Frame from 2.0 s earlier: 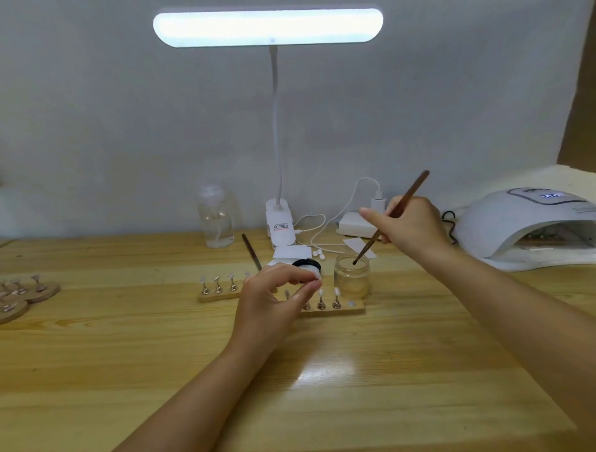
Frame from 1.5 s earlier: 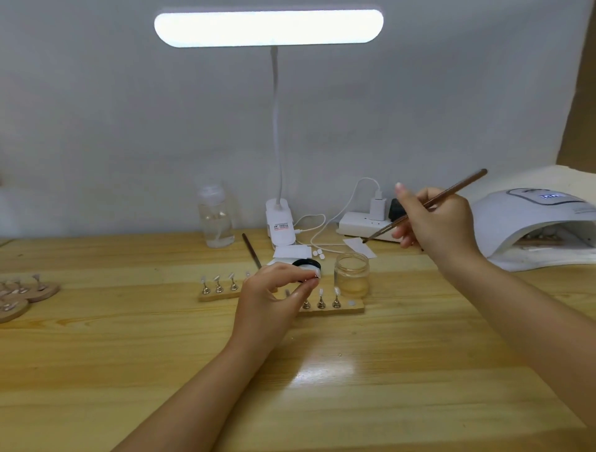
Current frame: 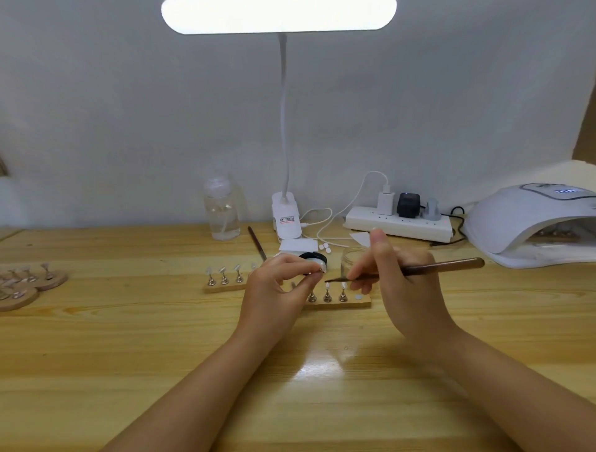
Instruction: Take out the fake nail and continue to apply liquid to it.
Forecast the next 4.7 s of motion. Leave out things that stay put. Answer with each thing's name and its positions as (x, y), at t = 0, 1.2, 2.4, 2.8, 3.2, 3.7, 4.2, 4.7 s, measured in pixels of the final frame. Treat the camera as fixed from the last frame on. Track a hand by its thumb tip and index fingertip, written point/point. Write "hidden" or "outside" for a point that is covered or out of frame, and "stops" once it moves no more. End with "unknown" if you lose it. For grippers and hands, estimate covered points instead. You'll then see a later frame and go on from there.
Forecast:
brown nail brush: (406, 271) (398, 281) (401, 281) (398, 281) (401, 279) (405, 281) (394, 283) (408, 283)
left hand: (322, 276)/(329, 264) (320, 276)/(321, 271) (320, 277)/(321, 274) (320, 277)/(320, 274) (320, 278)/(321, 274) (320, 277)/(320, 274) (318, 275)/(318, 274) (319, 272)/(323, 265)
right hand: (369, 222)/(344, 271) (358, 237)/(338, 282) (363, 233)/(338, 271) (367, 240)/(339, 280) (372, 238)/(340, 270) (373, 240)/(341, 274) (363, 243)/(335, 284) (376, 240)/(347, 264)

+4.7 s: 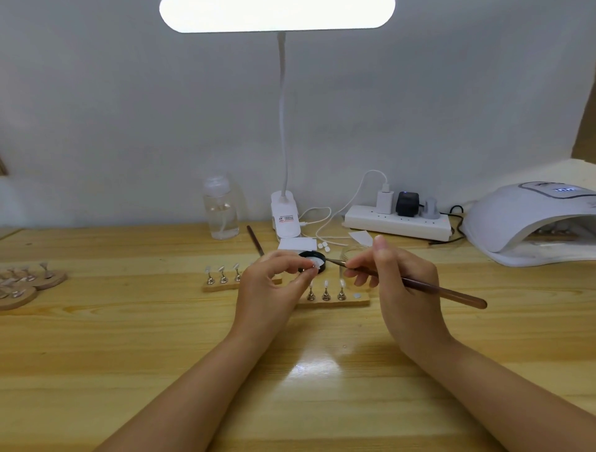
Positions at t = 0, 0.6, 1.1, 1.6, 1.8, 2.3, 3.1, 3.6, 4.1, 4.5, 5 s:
brown nail brush: (406, 281) (399, 283) (399, 279) (399, 279) (397, 282) (394, 283) (398, 284) (398, 281) (397, 279) (400, 280) (371, 287)
fake nail on metal stand: (315, 267) (318, 268) (317, 265) (315, 266) (315, 269) (317, 267) (317, 268) (315, 267) (313, 266) (318, 267) (329, 272)
left hand: (317, 270)/(322, 264) (320, 273)/(323, 266) (320, 272)/(321, 265) (322, 273)/(322, 266) (317, 273)/(322, 264) (316, 271)/(323, 262) (318, 271)/(324, 263) (317, 270)/(321, 265) (322, 271)/(319, 267) (327, 274)/(324, 267) (334, 283)/(338, 267)
right hand: (374, 238)/(345, 263) (362, 233)/(334, 272) (368, 234)/(337, 265) (368, 238)/(336, 265) (360, 239)/(334, 273) (362, 243)/(335, 279) (360, 241)/(335, 273) (365, 235)/(337, 275) (366, 237)/(334, 271) (364, 234)/(342, 257) (322, 276)/(331, 263)

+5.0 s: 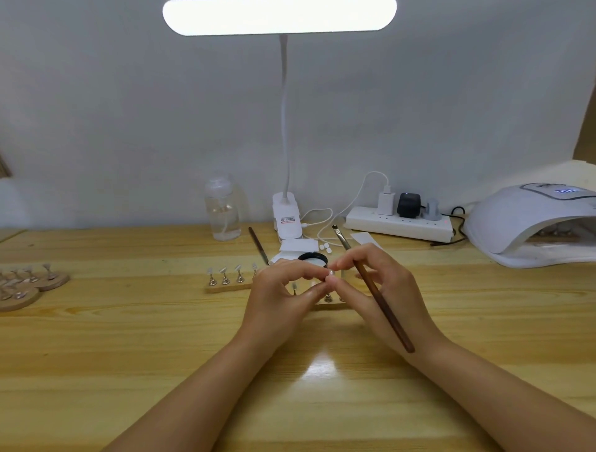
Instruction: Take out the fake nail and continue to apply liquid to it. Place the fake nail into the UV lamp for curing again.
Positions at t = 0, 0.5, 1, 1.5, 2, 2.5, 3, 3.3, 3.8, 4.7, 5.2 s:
brown nail brush: (373, 289) (396, 288) (407, 282) (406, 291) (396, 297) stops
fake nail on metal stand: (332, 274) (359, 286) (358, 292) (358, 292) (361, 291) (472, 251) outside (583, 243) stops
wooden strip with fake nails: (328, 305) (328, 305) (329, 304) (329, 302) (332, 301) (443, 266) outside (563, 251) (559, 251) stops
wooden strip with fake nails: (556, 239) (556, 239) (556, 239) (556, 239) (556, 239) (556, 239) (556, 239) (556, 239) (572, 239) outside outside
left hand: (336, 285)/(340, 269) (336, 301)/(317, 241) (320, 307)/(316, 261) (319, 306)/(319, 264) (321, 303)/(320, 266) (434, 273)/(419, 237) (587, 258)/(566, 230) (559, 256)/(542, 233) (550, 257)/(537, 236) stops
right hand: (325, 278)/(333, 264) (355, 282)/(357, 273) (364, 263)/(365, 262) (392, 281)/(381, 274) (392, 282)/(368, 281) (501, 277)/(484, 277) outside (594, 237)/(578, 225) (577, 237)/(584, 245) outside outside

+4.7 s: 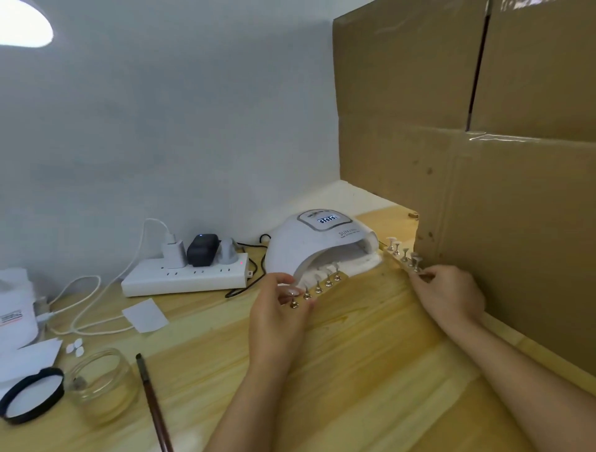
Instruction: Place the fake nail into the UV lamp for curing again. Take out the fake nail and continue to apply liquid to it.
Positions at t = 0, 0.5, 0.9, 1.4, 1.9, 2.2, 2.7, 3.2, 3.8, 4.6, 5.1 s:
fake nail on metal stand: (336, 273) (335, 272) (336, 275) (348, 278) (380, 262) (352, 253) hidden hidden hidden hidden hidden
wooden strip with fake nails: (319, 291) (316, 289) (318, 292) (326, 294) (357, 269) (332, 264) (326, 259) (317, 264) (323, 261) stops
wooden strip with fake nails: (404, 263) (402, 254) (406, 246) (414, 226) stops
left hand: (316, 296)/(299, 280) (313, 294)/(296, 279) (314, 298)/(296, 282) (320, 300)/(304, 282) (302, 286)/(283, 259) (287, 293)/(279, 263) (279, 307)/(278, 266) (281, 308)/(278, 266) (283, 302)/(280, 262) (259, 286)/(262, 260) (235, 290)/(243, 267)
right hand: (412, 267)/(418, 274) (384, 259)/(400, 273) (392, 257)/(393, 263) (349, 272)/(353, 289) (378, 264)/(379, 269) (352, 255)/(352, 260) (349, 245)/(353, 249) (320, 264)/(314, 256) (333, 257)/(338, 269) (320, 197)/(300, 195) (261, 296)/(250, 325)

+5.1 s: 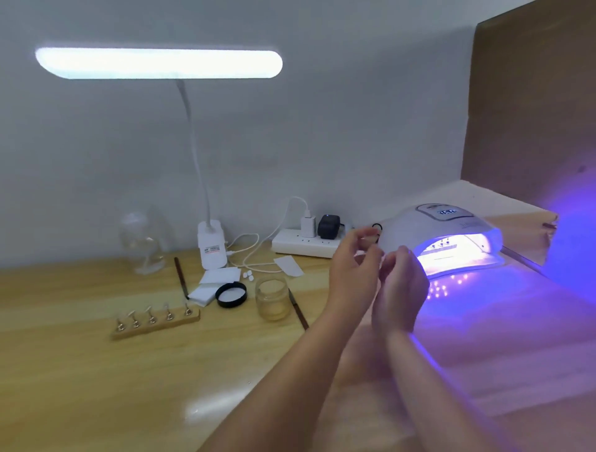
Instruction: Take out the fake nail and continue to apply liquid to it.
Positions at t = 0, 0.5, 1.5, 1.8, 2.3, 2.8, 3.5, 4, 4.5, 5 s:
brown nail brush: (301, 315) (324, 355) (356, 255) (298, 247) (302, 245) (325, 242) (294, 338) (282, 352) (274, 349) (275, 348)
wooden strip with fake nails: (155, 324) (155, 324) (254, 344) (248, 343) (226, 355) stops
fake nail on metal stand: (120, 323) (120, 323) (216, 343) (217, 336) (216, 334) (215, 335) (215, 336) (214, 336) (216, 336) (220, 337)
left hand: (372, 248)/(383, 230) (135, 335)/(101, 289) (233, 356)/(228, 339) (232, 346)/(226, 332) (225, 338)/(223, 335) (224, 339)/(223, 334) (220, 341)/(220, 338) (218, 336)/(219, 332) (216, 339)/(221, 333) (221, 340)/(225, 332)
right hand: (396, 253)/(385, 273) (289, 298)/(308, 298) (338, 225)/(324, 250) (270, 227)/(287, 258) (277, 226)/(286, 253) (308, 217)/(311, 248) (254, 302)/(239, 332) (243, 321)/(228, 357) (235, 320)/(222, 346) (222, 322)/(223, 346)

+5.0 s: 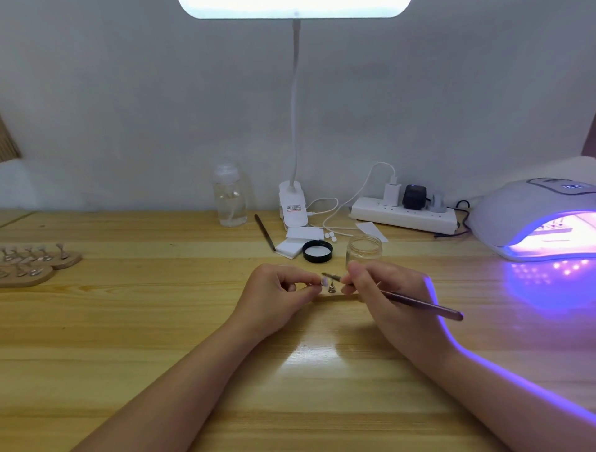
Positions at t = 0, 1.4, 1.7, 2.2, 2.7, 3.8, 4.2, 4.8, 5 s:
brown nail brush: (393, 295) (407, 290) (405, 290) (406, 291) (403, 290) (395, 294) (385, 294) (400, 299) (399, 297)
left hand: (322, 286)/(329, 279) (323, 286)/(330, 280) (321, 291)/(328, 288) (323, 290)/(332, 286) (325, 285)/(319, 286) stops
right hand: (345, 261)/(340, 286) (376, 246)/(349, 279) (375, 242)/(348, 280) (374, 246)/(347, 284) (369, 244)/(348, 274) (363, 254)/(341, 292) (341, 265)/(338, 268) (363, 254)/(343, 291) (360, 252)/(342, 292)

